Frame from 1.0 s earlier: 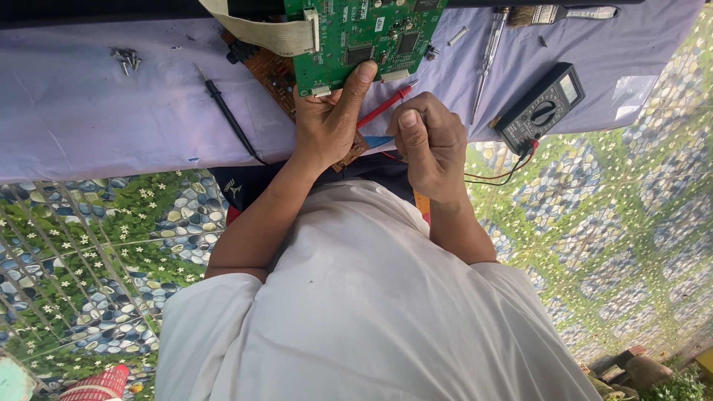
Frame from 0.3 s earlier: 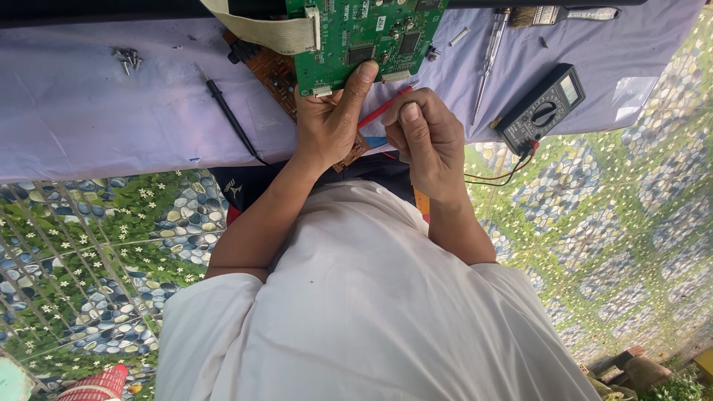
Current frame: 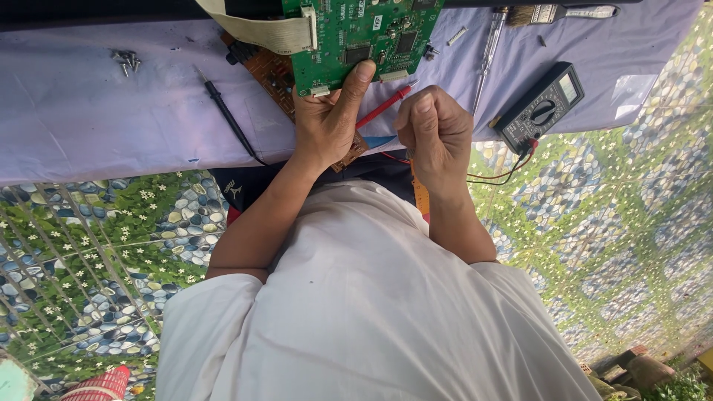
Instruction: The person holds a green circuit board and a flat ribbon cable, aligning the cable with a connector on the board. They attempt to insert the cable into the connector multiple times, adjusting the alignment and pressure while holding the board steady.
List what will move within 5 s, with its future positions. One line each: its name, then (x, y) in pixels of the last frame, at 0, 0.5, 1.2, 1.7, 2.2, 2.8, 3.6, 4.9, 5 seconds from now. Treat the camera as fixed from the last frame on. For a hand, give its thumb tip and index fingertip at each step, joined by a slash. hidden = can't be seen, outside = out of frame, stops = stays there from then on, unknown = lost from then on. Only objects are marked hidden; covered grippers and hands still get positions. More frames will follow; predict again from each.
left hand: (368, 70)/(369, 59) (368, 68)/(367, 56) (371, 68)/(366, 49) (372, 67)/(368, 50) (373, 73)/(363, 46) (372, 73)/(363, 49) (373, 72)/(364, 50) (373, 72)/(366, 73) (373, 72)/(367, 69)
right hand: (427, 101)/(400, 122) (404, 95)/(405, 117) (400, 86)/(403, 114) (402, 84)/(403, 113) (401, 85)/(399, 111) (402, 85)/(402, 112) (405, 85)/(403, 113) (396, 84)/(406, 116) (397, 85)/(405, 116)

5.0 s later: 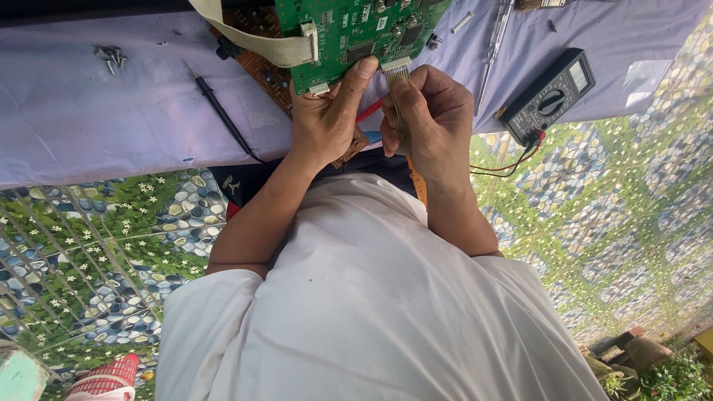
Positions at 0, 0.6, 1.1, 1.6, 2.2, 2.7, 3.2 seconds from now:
left hand: (372, 65)/(366, 62) (373, 68)/(362, 43) stops

